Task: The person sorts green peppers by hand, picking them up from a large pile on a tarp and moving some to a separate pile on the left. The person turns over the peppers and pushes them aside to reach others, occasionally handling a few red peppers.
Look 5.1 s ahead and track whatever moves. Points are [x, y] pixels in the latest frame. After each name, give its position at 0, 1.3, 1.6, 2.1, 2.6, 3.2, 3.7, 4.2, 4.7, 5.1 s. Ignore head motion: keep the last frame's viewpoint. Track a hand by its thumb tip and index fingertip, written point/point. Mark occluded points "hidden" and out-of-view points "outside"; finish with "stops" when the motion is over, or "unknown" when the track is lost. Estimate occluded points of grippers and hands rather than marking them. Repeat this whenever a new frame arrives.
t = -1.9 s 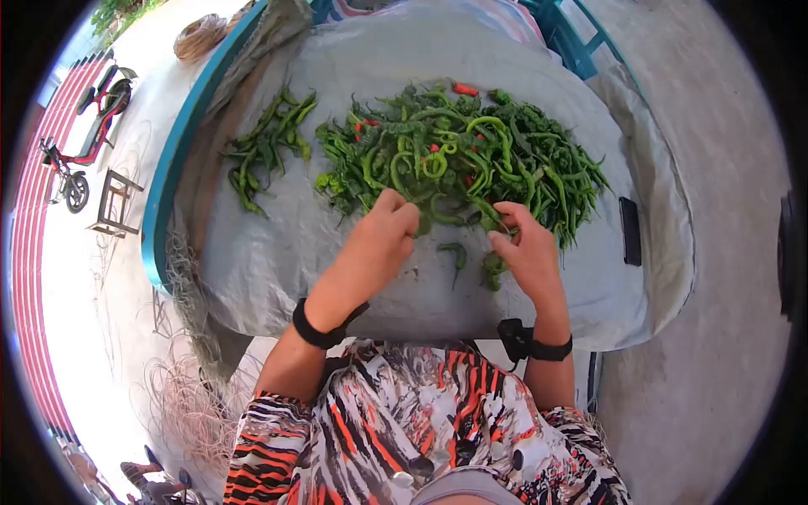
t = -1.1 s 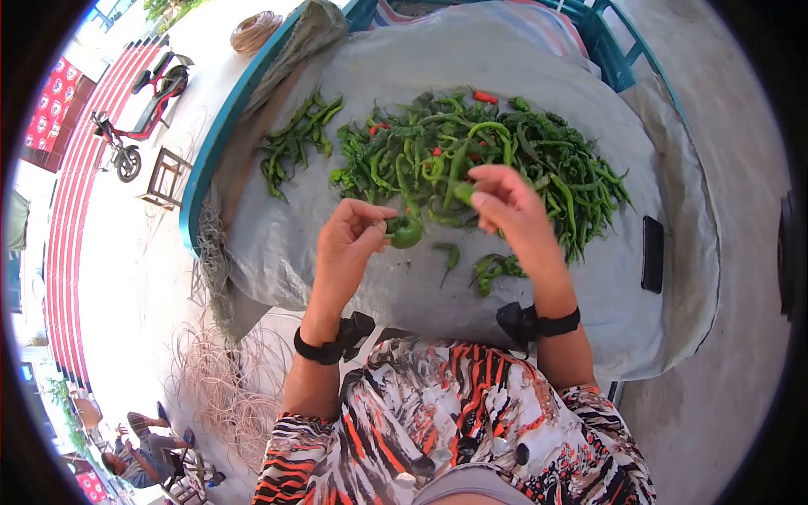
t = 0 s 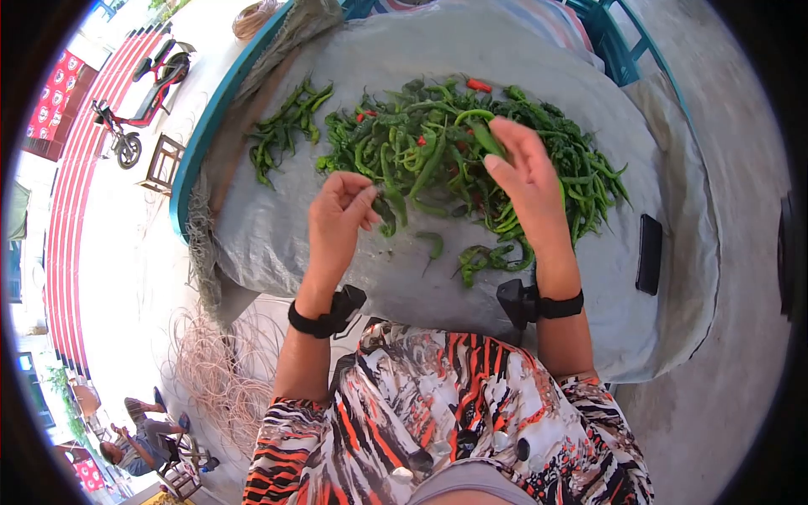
left hand: [372, 190]/[368, 184] [399, 243]/[398, 218] [366, 214]/[365, 182] [344, 170]/[332, 154] [338, 178]/[332, 174] [344, 150]/[339, 136] [324, 113]/[330, 96] [315, 143]/[321, 135] [287, 182]/[291, 167] [375, 189]/[380, 161]
right hand: [492, 159]/[491, 127] [477, 269]/[480, 246] [468, 279]/[467, 256] [447, 247]/[449, 208] [443, 251]/[438, 224] [446, 261]/[441, 238] [436, 259]/[431, 238] [441, 258]/[438, 240] [436, 255]/[434, 237] [438, 262]/[435, 244]

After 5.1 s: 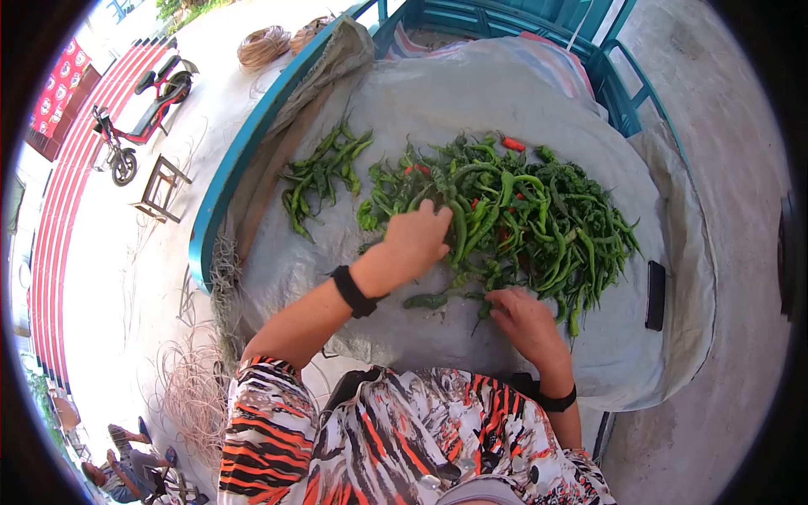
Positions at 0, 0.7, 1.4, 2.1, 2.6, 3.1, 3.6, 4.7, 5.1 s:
handful of wrinkled green peppers: hidden hidden hidden [479, 149] [443, 118] [462, 203] [431, 215] [424, 197] [425, 201]
left hand: [437, 247]/[442, 220] [434, 192]/[443, 180] [466, 157]/[461, 135] [473, 155]/[468, 142] [461, 160]/[459, 142] [467, 245]/[470, 233] [449, 256]/[447, 244] [443, 205]/[434, 186] [438, 205]/[435, 185]
right hand: [497, 314]/[494, 298] [503, 310]/[500, 294] [508, 314]/[505, 298] [507, 314]/[504, 302] [506, 308]/[504, 296] [504, 249]/[493, 218] [477, 254]/[477, 221] [507, 203]/[516, 170] [467, 238]/[464, 216]

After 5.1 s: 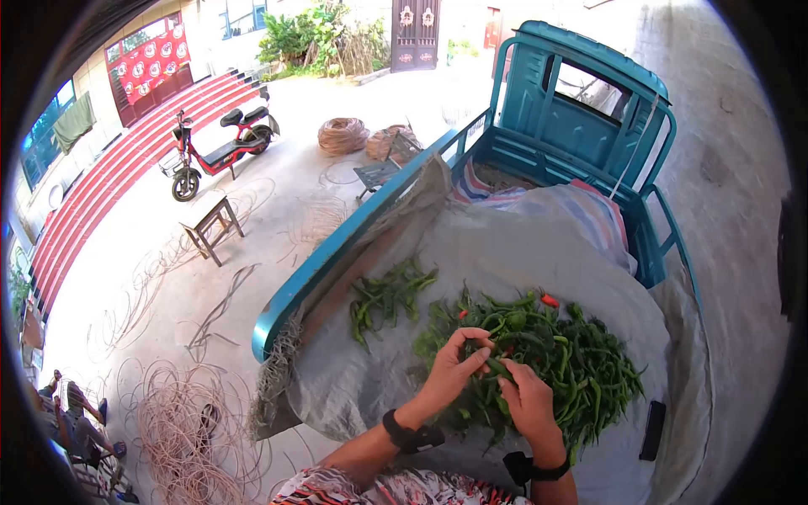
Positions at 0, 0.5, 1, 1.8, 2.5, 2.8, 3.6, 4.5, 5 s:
curved green pepper: hidden [474, 402] [474, 402] [470, 408] [457, 372] hidden hidden hidden hidden
tapered light green pepper: hidden hidden hidden hidden [529, 397] [524, 348] hidden hidden hidden
left hand: [488, 352]/[488, 335] [476, 354]/[484, 349] [465, 394]/[478, 372] [452, 422]/[462, 396] [443, 388]/[454, 362] [453, 380]/[463, 357] [472, 446]/[492, 429] [530, 400]/[528, 384] [576, 445]/[573, 428]
right hand: [503, 381]/[504, 363] [533, 365]/[536, 344] [493, 380]/[503, 366] [503, 414]/[509, 400] [531, 410]/[539, 389] [529, 378]/[533, 357] [581, 416]/[591, 405] [604, 419]/[630, 395] [594, 435]/[604, 410]

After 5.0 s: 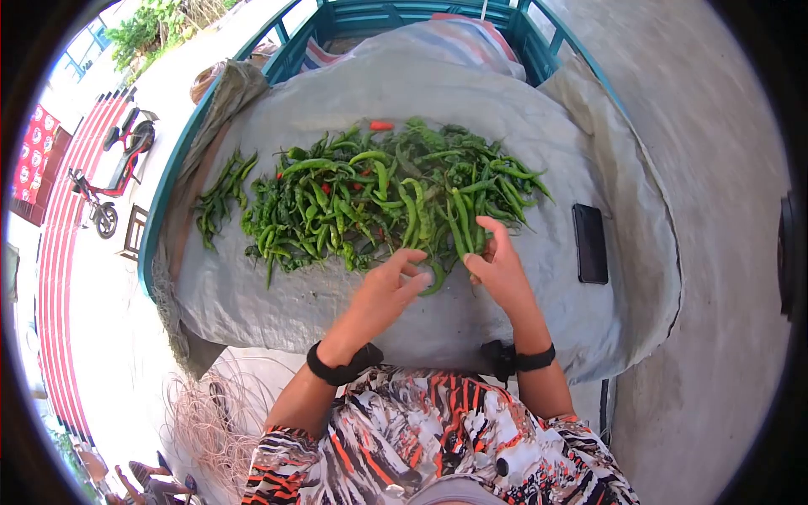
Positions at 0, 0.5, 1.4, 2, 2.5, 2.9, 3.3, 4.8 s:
long light green pepper: hidden [464, 257] [436, 165] hidden hidden hidden hidden hidden
bunch of long green peppers: [412, 217] [400, 235] [388, 233] [406, 174] [411, 151] [439, 195] [462, 166] hidden
pair of long green peppers: hidden hidden hidden [462, 180] [476, 158] hidden hidden hidden
left hand: [426, 277]/[423, 255] [407, 257]/[413, 237] [395, 254]/[396, 237] [411, 199]/[404, 167] [412, 171]/[398, 135] [431, 207]/[441, 186] [422, 199]/[422, 172] [410, 264]/[419, 250]
right hand: [466, 260]/[478, 225] [449, 301]/[450, 262] [456, 208]/[456, 198] [472, 201]/[482, 187] [496, 174]/[501, 157] [458, 184]/[457, 177] [504, 163]/[503, 159] [512, 220]/[509, 204]

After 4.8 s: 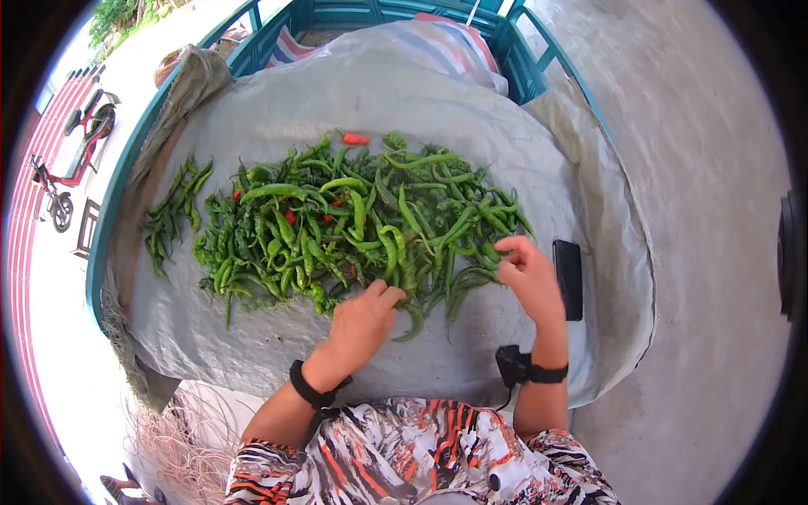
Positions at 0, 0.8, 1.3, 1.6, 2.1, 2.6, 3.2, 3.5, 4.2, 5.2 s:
hooked light green pepper: [395, 242] [395, 242] [395, 242] [409, 251] [424, 262] [451, 220] [451, 220] hidden hidden hidden
slender curved green pepper: hidden hidden hidden [495, 251] [508, 287] hidden hidden hidden hidden hidden
left hand: [390, 311]/[400, 297] [403, 269]/[427, 245] [398, 317]/[419, 294] [406, 312]/[416, 293] [397, 329]/[406, 315] [359, 277]/[365, 259] [306, 250]/[289, 216] [300, 248]/[289, 220] [295, 244]/[288, 222] [295, 241]/[288, 221]
right hand: [503, 266]/[500, 248] [510, 267]/[511, 240] [488, 260]/[491, 248] [489, 253]/[496, 245] [517, 267]/[513, 249] [455, 280]/[476, 263] [547, 294]/[541, 279] [512, 262]/[520, 236] [490, 262]/[501, 234] [509, 235]/[526, 213]

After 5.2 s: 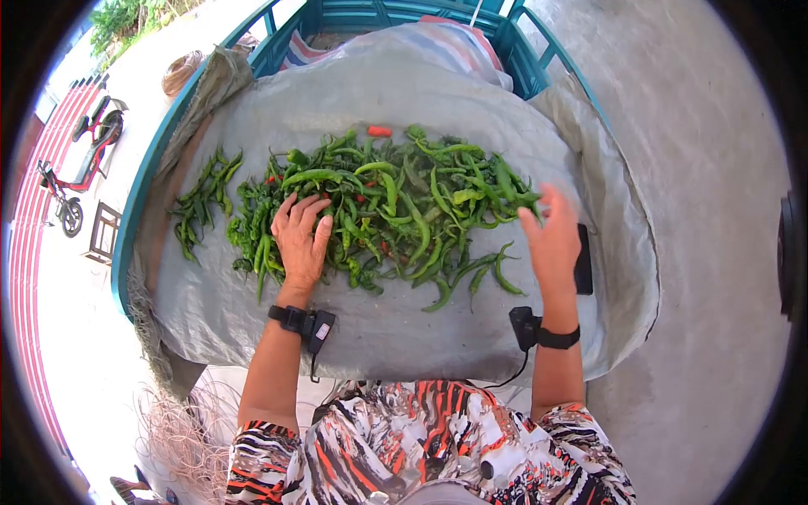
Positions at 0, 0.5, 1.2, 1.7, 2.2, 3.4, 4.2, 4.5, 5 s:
handful of curved green peppers: hidden hidden hidden hidden hidden [447, 262] [418, 270] [416, 276] [429, 278]
left hand: [332, 218]/[324, 201] [324, 221]/[321, 205] [272, 223]/[253, 213] [269, 224]/[253, 213] unknown
right hand: [523, 208]/[536, 189] [529, 234]/[529, 231] [502, 283]/[508, 262] [496, 268]/[486, 258] [499, 249]/[508, 224] [538, 220]/[536, 201] [433, 276]/[413, 248] [434, 280]/[420, 258] [454, 275]/[447, 245]

